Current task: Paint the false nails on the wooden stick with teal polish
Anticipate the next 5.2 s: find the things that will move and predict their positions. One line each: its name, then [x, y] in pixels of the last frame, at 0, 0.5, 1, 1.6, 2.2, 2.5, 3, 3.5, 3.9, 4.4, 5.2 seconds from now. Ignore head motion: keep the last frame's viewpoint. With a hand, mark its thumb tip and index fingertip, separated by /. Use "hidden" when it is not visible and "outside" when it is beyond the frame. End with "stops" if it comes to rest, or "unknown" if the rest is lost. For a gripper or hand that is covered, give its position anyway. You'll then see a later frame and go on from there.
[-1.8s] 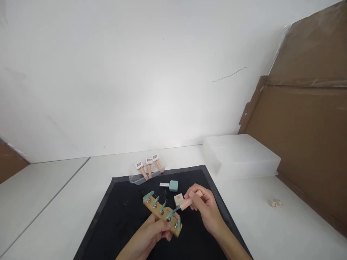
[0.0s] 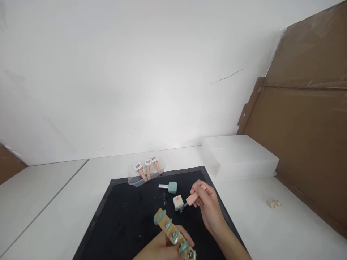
wooden stick with teal false nails: [175, 236] [180, 243] [179, 241] [178, 243] [177, 242] [177, 240] [177, 238] [177, 237] [177, 237] [176, 237] [175, 234]
pink polish cap with brush: [195, 196] [196, 193] [187, 184] [181, 186] [194, 177] [194, 178] [187, 179] [179, 192] [180, 190] [181, 186] [183, 186]
white square polish bottle: [178, 202] [178, 202] [178, 202] [179, 202] [186, 193] [189, 192] [184, 194] [184, 197] [183, 199] stops
left hand: [189, 254]/[193, 245] [195, 256]/[200, 256] outside/[199, 256] outside/[197, 255] outside/[196, 256] outside/[197, 253] outside/[196, 252] outside/[197, 248] outside/[195, 249] outside/[195, 248] outside/[194, 246]
right hand: [194, 184]/[194, 195] [195, 180]/[196, 192] [183, 190]/[178, 183] [178, 203]/[174, 190] [189, 182]/[191, 179] [192, 181]/[192, 179] [186, 194]/[181, 190] [183, 206]/[177, 200] [181, 203]/[177, 199] [187, 198]/[178, 196] [187, 196]/[179, 196]

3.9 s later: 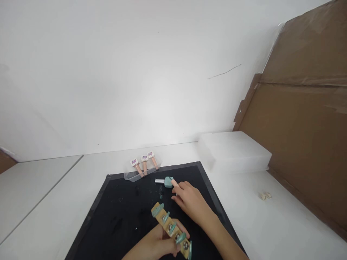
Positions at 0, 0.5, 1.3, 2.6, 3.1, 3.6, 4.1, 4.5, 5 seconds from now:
wooden stick with teal false nails: [171, 228] [171, 228] [170, 225] [167, 225] [167, 224] [165, 219] stops
pink polish cap with brush: [175, 184] [177, 181] [178, 180] [180, 180] [181, 180] [184, 177] [188, 192] [184, 199] [184, 199]
left hand: [178, 252]/[189, 239] [179, 251]/[188, 238] [178, 249]/[188, 236] [180, 244]/[184, 232] [181, 240]/[184, 231] [178, 232]/[181, 223] [177, 227]/[180, 217] stops
right hand: [176, 196]/[172, 193] [182, 192]/[173, 190] [182, 189]/[175, 190] [185, 189]/[178, 189] [184, 188]/[178, 189] [183, 182]/[175, 177] [193, 178]/[182, 187] [184, 182]/[180, 198] [182, 183]/[179, 198]

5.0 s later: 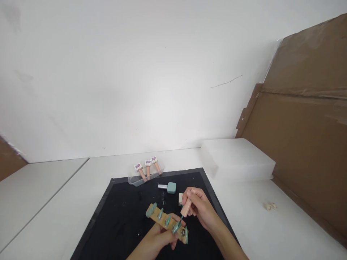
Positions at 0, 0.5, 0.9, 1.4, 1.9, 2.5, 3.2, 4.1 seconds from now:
right hand: [186, 189]/[183, 204] [187, 187]/[183, 204] [183, 192]/[182, 202] [178, 202]/[182, 204] [176, 200]/[182, 204] [177, 201]/[184, 206] [180, 195]/[187, 200] [182, 192]/[186, 200]

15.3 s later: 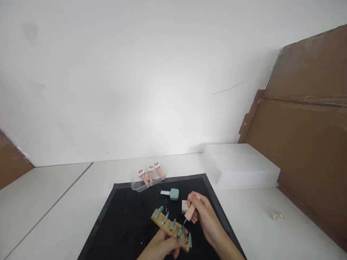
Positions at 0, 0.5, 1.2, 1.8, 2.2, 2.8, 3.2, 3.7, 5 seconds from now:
pink polish cap with brush: [191, 209] [191, 209] [191, 210] [190, 213] [190, 212] [193, 209] [190, 214] [193, 209] [189, 217]
right hand: [188, 193]/[190, 207] [188, 193]/[190, 208] [188, 193]/[190, 208] [186, 197]/[188, 211] [186, 196]/[188, 210] [189, 192]/[192, 207] [186, 197]/[189, 211] [189, 192]/[192, 207] [186, 202]/[188, 215]

